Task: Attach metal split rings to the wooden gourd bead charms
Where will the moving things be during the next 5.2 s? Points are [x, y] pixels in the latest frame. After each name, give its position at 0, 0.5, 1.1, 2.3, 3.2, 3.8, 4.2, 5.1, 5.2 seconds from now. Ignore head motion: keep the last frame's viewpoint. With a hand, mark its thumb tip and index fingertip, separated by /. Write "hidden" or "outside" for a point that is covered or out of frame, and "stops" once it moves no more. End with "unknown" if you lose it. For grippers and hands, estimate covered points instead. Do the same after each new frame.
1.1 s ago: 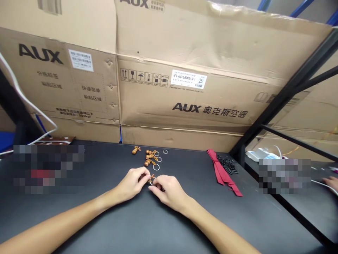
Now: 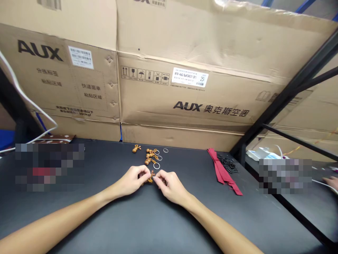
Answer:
metal split ring: [154, 177] [155, 177] [156, 173] [160, 170] stops
wooden gourd charm: [136, 149] [136, 149] [136, 149] [136, 149] [138, 153] [136, 166] [142, 169] [141, 183] [142, 185]
metal split ring: [166, 150] [166, 150] [166, 150] [166, 150] [164, 153] [166, 168] [164, 167] [157, 174] [157, 174]
left hand: [150, 174]/[149, 179] [150, 172]/[149, 178] [151, 176]/[152, 172] [140, 182]/[143, 165] [137, 161]/[140, 158] [138, 166]/[138, 167] [142, 167]/[141, 169] [149, 175]/[149, 171] [149, 177]/[150, 171]
right hand: [156, 178]/[157, 185] [157, 178]/[158, 185] [157, 176]/[157, 179] [164, 179]/[166, 161] [164, 159]/[163, 153] [169, 169]/[169, 173] [167, 169]/[167, 173] [159, 174]/[160, 181] [159, 175]/[160, 181]

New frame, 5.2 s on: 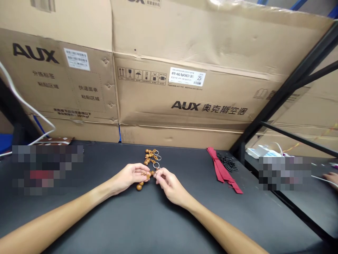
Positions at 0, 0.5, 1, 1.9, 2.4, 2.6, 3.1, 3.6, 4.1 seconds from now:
wooden gourd charm: [140, 186] [143, 186] [143, 178] [143, 179] [142, 179] [143, 179] [144, 181] [142, 175] [142, 176]
metal split ring: [156, 174] [154, 176] [152, 177] [152, 179] stops
left hand: [148, 178]/[149, 172] [150, 178]/[149, 181] [149, 180]/[149, 183] [149, 180]/[149, 184] [149, 180]/[149, 183] [150, 181]/[149, 184] [151, 181]/[152, 183] [151, 176]/[149, 178] [151, 179]/[149, 180]
right hand: [158, 175]/[159, 181] [157, 177]/[158, 182] [155, 178]/[158, 184] [153, 181]/[157, 187] [155, 183]/[154, 188] [155, 182]/[156, 189] [153, 179]/[155, 190] [154, 179]/[152, 185] [150, 186]/[151, 190]

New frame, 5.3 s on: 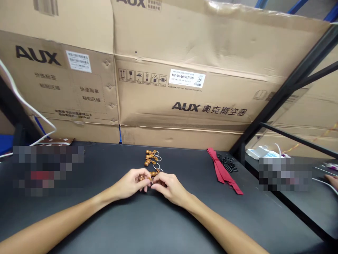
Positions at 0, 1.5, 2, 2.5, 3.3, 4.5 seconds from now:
wooden gourd charm: [142, 178] [142, 179] [142, 178] [142, 179] [151, 174] [151, 174]
metal split ring: [152, 181] [152, 181] [152, 181] [152, 181] [163, 172] [163, 173]
left hand: [152, 180]/[150, 184] [150, 181]/[149, 183] [151, 179]/[151, 182] [151, 181]/[152, 181] [141, 175]/[143, 166] [141, 177]/[141, 160]
right hand: [152, 187]/[154, 187] [153, 185]/[154, 190] [153, 184]/[153, 188] [152, 184]/[155, 188] [164, 173]/[165, 167] unknown

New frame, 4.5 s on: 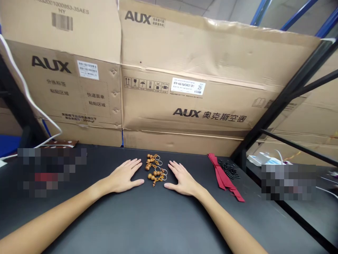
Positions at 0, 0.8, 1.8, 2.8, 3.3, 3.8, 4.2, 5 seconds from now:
wooden gourd charm: [153, 178] [153, 184] [151, 185] [152, 185] [151, 182] [151, 185] [151, 183] [151, 186]
metal split ring: [164, 177] [160, 179] [159, 185] [156, 186] [156, 184] [156, 186] [156, 187] [154, 189]
left hand: [143, 181]/[143, 163] [151, 188]/[156, 182] [150, 183]/[149, 188] [152, 185]/[150, 191] [152, 181]/[150, 188] [152, 183]/[150, 190] [152, 181]/[150, 188] [152, 186]/[150, 192]

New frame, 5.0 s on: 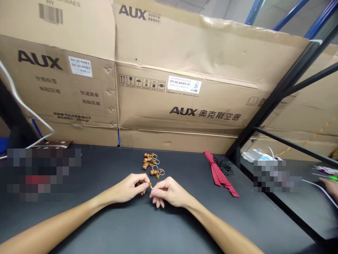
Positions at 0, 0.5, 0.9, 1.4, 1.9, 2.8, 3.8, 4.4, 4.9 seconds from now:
wooden gourd charm: [154, 173] [154, 173] [154, 173] [154, 173] [154, 173] [150, 179] [149, 183] stops
metal split ring: [162, 172] [162, 172] [162, 172] [162, 172] [160, 173] [151, 191] [150, 188] [154, 181] [152, 190]
wooden gourd charm: [148, 186] [149, 185] [148, 186] [135, 167] [127, 170] stops
metal split ring: [152, 188] [152, 186] [153, 186] [173, 166] [173, 167] stops
left hand: [149, 185]/[147, 191] [149, 184]/[148, 189] [149, 187]/[148, 192] [136, 167]/[134, 171] [146, 183]/[150, 175] [148, 185]/[148, 189] [146, 182]/[147, 187] [148, 185]/[149, 189] [147, 181]/[148, 186]
right hand: [152, 192]/[152, 199] [150, 194]/[150, 193] [150, 192]/[152, 198] [173, 169]/[173, 172] [161, 179]/[160, 178] [152, 195]/[154, 195] [151, 187]/[152, 183] [155, 180]/[155, 180] [152, 186]/[151, 187]

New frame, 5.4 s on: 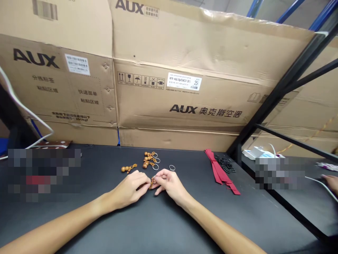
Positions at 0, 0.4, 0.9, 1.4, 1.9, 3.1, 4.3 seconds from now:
wooden gourd charm: [151, 185] [148, 184] [148, 185] [148, 185] [144, 189] [143, 189] hidden
metal split ring: [154, 181] [153, 183] [152, 186] [151, 183] [150, 184] [154, 179] [169, 171]
wooden gourd charm with ring: [149, 164] [149, 164] [149, 164] [149, 164] [149, 164] [149, 164] [150, 181]
left hand: [149, 184]/[150, 189] [147, 181]/[149, 185] [147, 180]/[148, 184] [148, 181]/[147, 186] [148, 179]/[146, 185] [148, 178]/[144, 184] [146, 180]/[149, 181]
right hand: [154, 177]/[157, 178] [151, 182]/[154, 181] [153, 183]/[154, 185] [150, 183]/[152, 189] [148, 188]/[154, 193] [154, 179]/[155, 187] [156, 183]/[156, 186]

